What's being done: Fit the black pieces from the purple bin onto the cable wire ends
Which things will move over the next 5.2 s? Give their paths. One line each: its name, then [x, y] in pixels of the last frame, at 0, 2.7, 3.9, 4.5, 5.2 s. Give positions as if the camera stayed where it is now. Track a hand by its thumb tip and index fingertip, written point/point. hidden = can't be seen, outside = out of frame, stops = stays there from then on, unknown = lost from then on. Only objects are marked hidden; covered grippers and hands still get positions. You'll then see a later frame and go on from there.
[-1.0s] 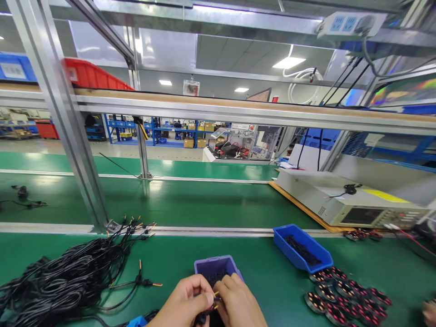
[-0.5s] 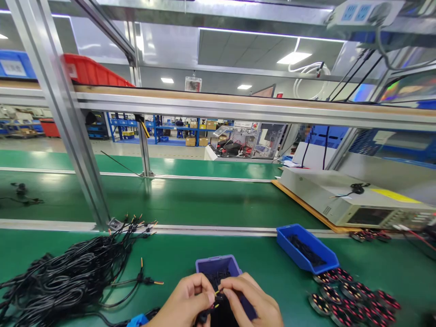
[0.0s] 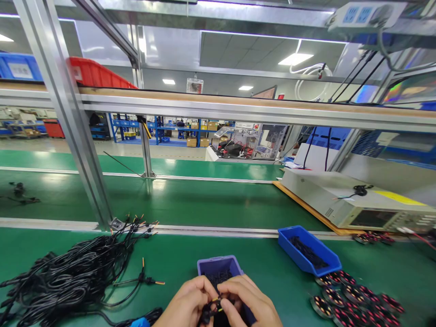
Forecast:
black cable with two wire ends: [207, 313] [168, 213] stops
black cable with two wire ends: hidden hidden outside [168, 315] [171, 303]
left hand: [215, 293]/[211, 298] outside/[85, 276] outside outside/[183, 290] [191, 294]/[192, 299]

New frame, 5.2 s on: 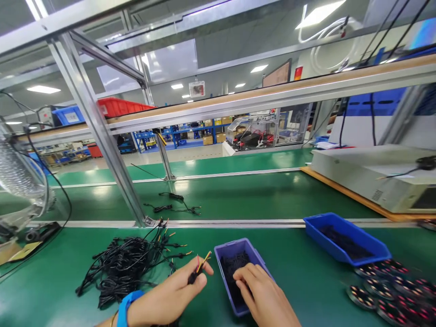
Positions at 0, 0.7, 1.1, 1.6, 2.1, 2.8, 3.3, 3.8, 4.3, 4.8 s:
black cable with two wire ends: [193, 277] [221, 268] [215, 268] [216, 273] stops
left hand: [208, 270]/[212, 276] [238, 266]/[239, 274] [235, 259]/[236, 274] [239, 267]/[233, 281] [239, 268]/[233, 280] [239, 268]/[235, 281] [240, 267]/[234, 281] [237, 266]/[233, 280] [238, 266]/[235, 281] [241, 267]/[234, 284]
right hand: [241, 277]/[235, 283] [246, 275]/[239, 279] [253, 269]/[247, 272] [254, 269]/[247, 271] [254, 270]/[248, 273] [250, 271]/[243, 275] [248, 263]/[244, 268] [250, 265]/[245, 271] [247, 265]/[241, 268] [247, 262]/[244, 273]

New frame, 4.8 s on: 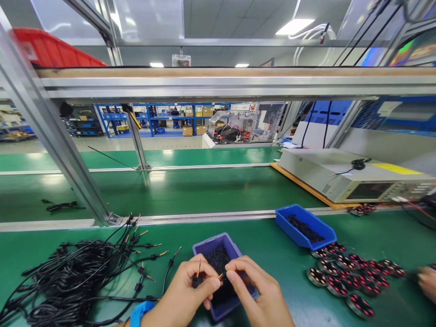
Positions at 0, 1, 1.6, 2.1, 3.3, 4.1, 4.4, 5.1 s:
black cable with two wire ends: [196, 282] [199, 285] [201, 285] [166, 320] [211, 277] stops
small black plastic piece: [225, 274] [224, 277] [218, 280] hidden hidden hidden hidden hidden
left hand: [226, 273]/[216, 290] [229, 279]/[216, 294] [221, 285]/[214, 275] outside [220, 272]/[218, 280] [220, 273]/[218, 280] [221, 270]/[217, 283] [222, 271]/[218, 284]
right hand: [231, 266]/[227, 276] [227, 268]/[221, 271] [226, 278]/[220, 286] [219, 276]/[218, 283] [234, 266]/[232, 265] [230, 267]/[228, 270] [230, 266]/[228, 268] [228, 268]/[227, 271]

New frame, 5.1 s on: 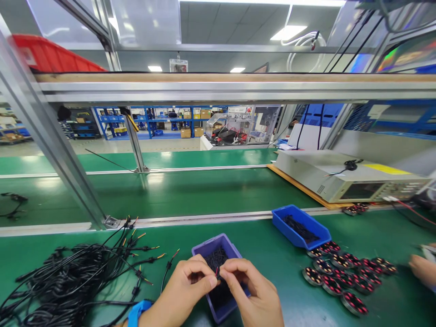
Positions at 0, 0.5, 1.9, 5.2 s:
black cable with two wire ends: [208, 281] [210, 287] [215, 317] [116, 197]
small black plastic piece: [219, 273] [223, 284] hidden hidden
left hand: [219, 272]/[216, 285] [225, 284]/[217, 297] outside/[214, 309] outside
right hand: [225, 269]/[224, 272] [227, 265]/[223, 259] [230, 312]/[223, 319] unknown

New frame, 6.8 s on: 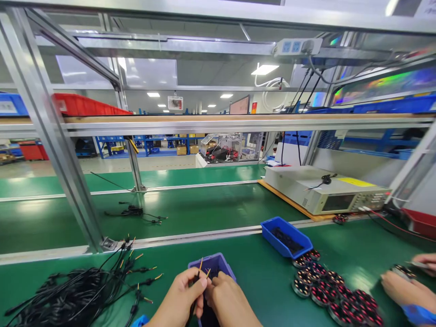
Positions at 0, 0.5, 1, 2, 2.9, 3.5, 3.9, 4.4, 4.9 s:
black cable with two wire ends: [194, 285] [194, 288] [194, 293] [193, 292] stops
left hand: [208, 274]/[208, 287] [208, 281]/[208, 295] [209, 283]/[202, 298] [208, 279]/[204, 296] [208, 281]/[203, 299] [211, 286]/[204, 303] [210, 284]/[204, 302] [207, 282]/[203, 298] [208, 285]/[204, 300]
right hand: [209, 289]/[207, 302] [216, 282]/[206, 275] [212, 282]/[206, 284] [215, 277]/[213, 277] [217, 276]/[214, 275] [217, 279]/[215, 284] [216, 283]/[210, 286] [217, 275]/[214, 278] [219, 281]/[215, 282]

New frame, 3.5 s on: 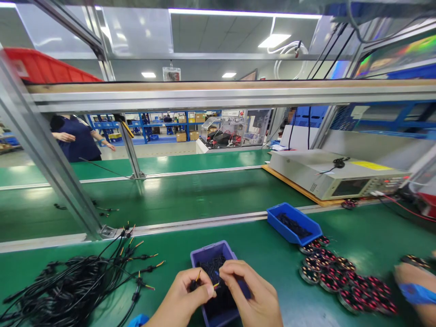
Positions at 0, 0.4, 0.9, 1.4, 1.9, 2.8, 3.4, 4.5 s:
black cable with two wire ends: [196, 286] [196, 286] [194, 283] [193, 284] [194, 286] [197, 286] [204, 313] [207, 309]
small black plastic piece: [220, 275] [217, 279] [218, 275] [220, 274] [217, 279] [209, 289] hidden hidden
left hand: [217, 279]/[210, 295] [216, 277]/[210, 294] [213, 273]/[209, 289] [213, 277]/[209, 291] [215, 279]/[210, 294] [207, 272]/[203, 278] [216, 283]/[210, 291] [213, 280]/[207, 292]
right hand: [224, 272]/[221, 277] [223, 276]/[216, 280] [224, 268]/[221, 270] [227, 274]/[221, 275] [224, 278]/[219, 279] [217, 281]/[210, 285] [216, 277]/[213, 291] [217, 275]/[218, 281]

